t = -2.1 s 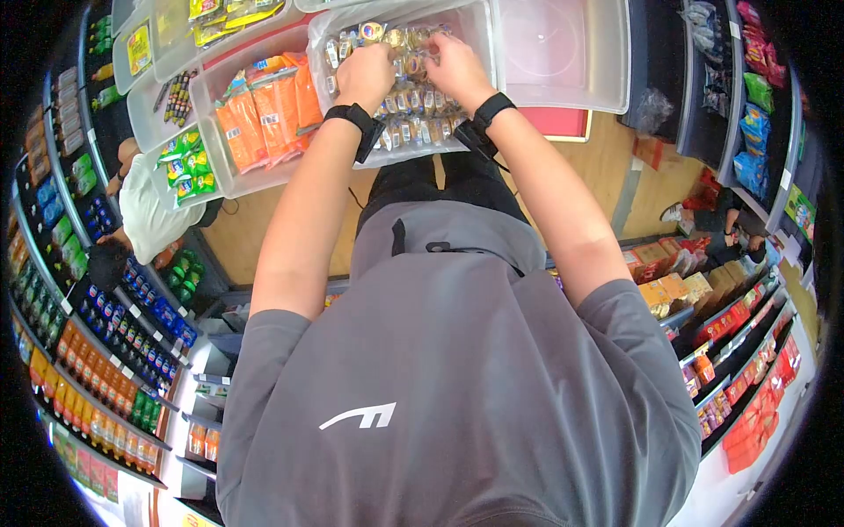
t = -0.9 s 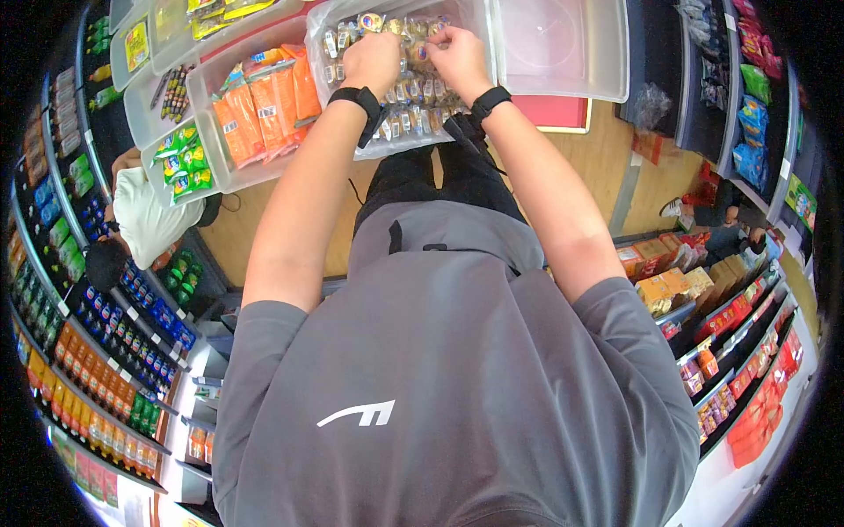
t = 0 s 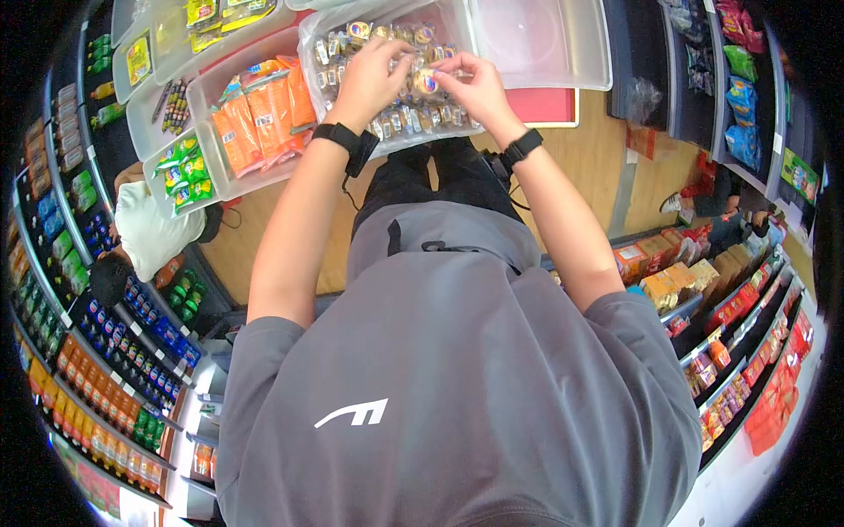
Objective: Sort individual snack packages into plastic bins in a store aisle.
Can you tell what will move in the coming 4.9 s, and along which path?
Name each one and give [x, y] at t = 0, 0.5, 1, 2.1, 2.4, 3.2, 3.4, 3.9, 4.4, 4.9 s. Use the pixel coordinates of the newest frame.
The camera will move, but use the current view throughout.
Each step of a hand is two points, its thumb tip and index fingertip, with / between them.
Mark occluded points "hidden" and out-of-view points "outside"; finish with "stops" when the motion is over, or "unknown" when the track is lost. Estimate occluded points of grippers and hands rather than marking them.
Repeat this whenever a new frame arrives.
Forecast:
small round yellow snack in clear wrapper: [426, 82] [437, 123] [418, 110] [558, 109] [590, 121] [635, 161] [647, 164] [663, 167] [667, 153] [667, 137]
left hand: [411, 59]/[405, 51] [422, 111]/[416, 108] [394, 114]/[394, 115] [534, 109]/[533, 117] [567, 126]/[564, 130] [619, 169]/[614, 164] [623, 169]/[624, 167] [636, 164]/[645, 166] [648, 154]/[655, 158] [645, 138]/[655, 144]
right hand: [436, 74]/[438, 73] [442, 112]/[445, 106] [438, 115]/[436, 105] [576, 107]/[575, 104] [606, 119]/[603, 116] [645, 156]/[647, 152] [661, 155]/[664, 155] [672, 156]/[677, 160] [668, 140]/[674, 144] [668, 127]/[673, 131]

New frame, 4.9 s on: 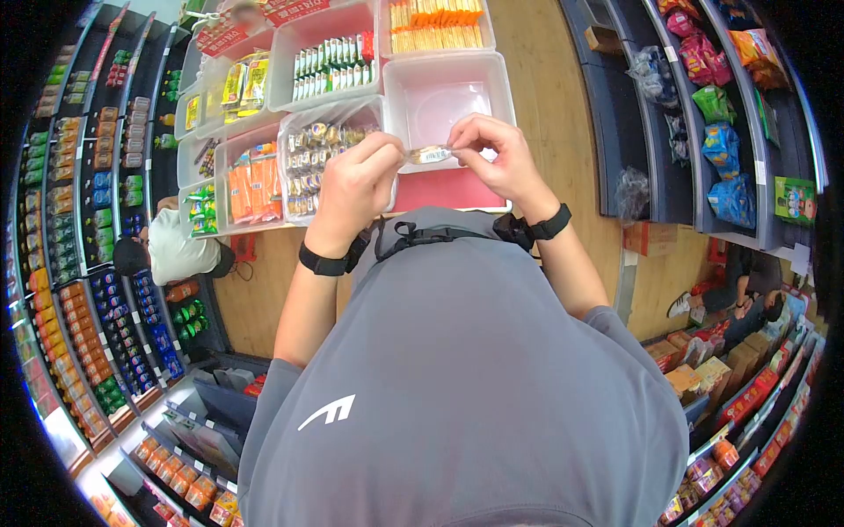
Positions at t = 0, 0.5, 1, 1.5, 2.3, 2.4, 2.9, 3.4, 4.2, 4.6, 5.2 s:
small round yellow snack in clear wrapper: [429, 154] [423, 130] [425, 125] [428, 138] [443, 147] [443, 149] [421, 150] [372, 157] [299, 164] [283, 178] [263, 179]
left hand: [393, 160]/[393, 160] [393, 146]/[389, 140] [401, 151]/[404, 137] [399, 150]/[401, 146] [410, 153]/[409, 153] [411, 155]/[410, 155] [399, 152]/[395, 154] [362, 155]/[361, 159] [302, 160]/[300, 160] [291, 179]/[289, 174] [268, 184]/[267, 180]
right hand: [460, 151]/[462, 151] [453, 126]/[454, 122] [458, 133]/[447, 123] [458, 140]/[457, 137] [467, 151]/[469, 148] [468, 153]/[470, 150] [446, 152]/[451, 150] [400, 154]/[406, 155] [330, 157]/[336, 161] [313, 172]/[318, 173] [299, 168]/[300, 171]

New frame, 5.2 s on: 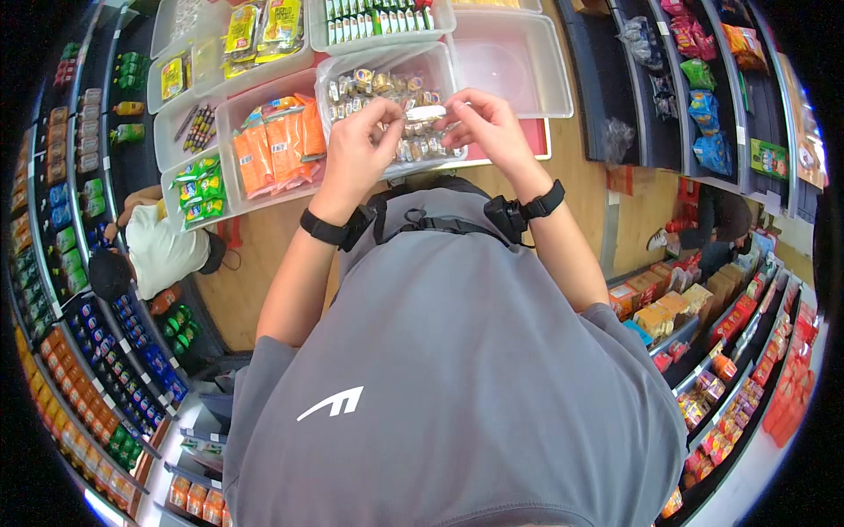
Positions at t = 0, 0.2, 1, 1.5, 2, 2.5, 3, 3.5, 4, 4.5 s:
small round yellow snack in clear wrapper: [423, 115] [414, 111] [412, 135] [412, 111] [407, 89] [409, 92] [405, 92] [405, 92] hidden hidden
left hand: [400, 124]/[399, 119] [394, 126]/[393, 121] [401, 153]/[400, 140] [411, 129]/[405, 128] [411, 103]/[395, 108] [408, 101]/[391, 108] [391, 98]/[383, 94] [401, 103]/[396, 93] [394, 101]/[395, 95] [387, 83]/[385, 76]
right hand: [451, 107]/[445, 111] [439, 112]/[436, 112] [429, 135]/[423, 128] [425, 111]/[421, 107] [414, 88]/[413, 85] [415, 102]/[416, 100] [408, 98]/[405, 96] [412, 114]/[408, 109] [409, 105]/[406, 100] [412, 105]/[411, 105]

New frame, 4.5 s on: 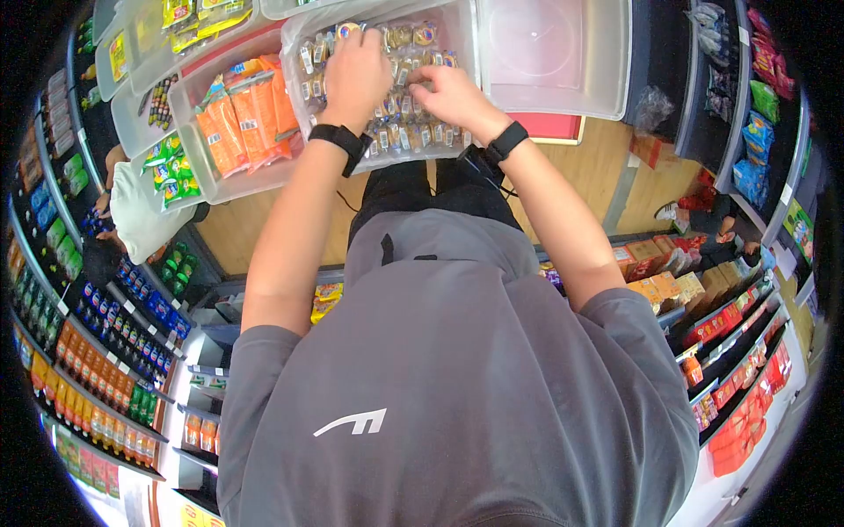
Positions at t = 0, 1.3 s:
left hand: [379, 54]/[376, 42] [359, 50]/[349, 28]
right hand: [412, 88]/[412, 81] [372, 58]/[381, 48]

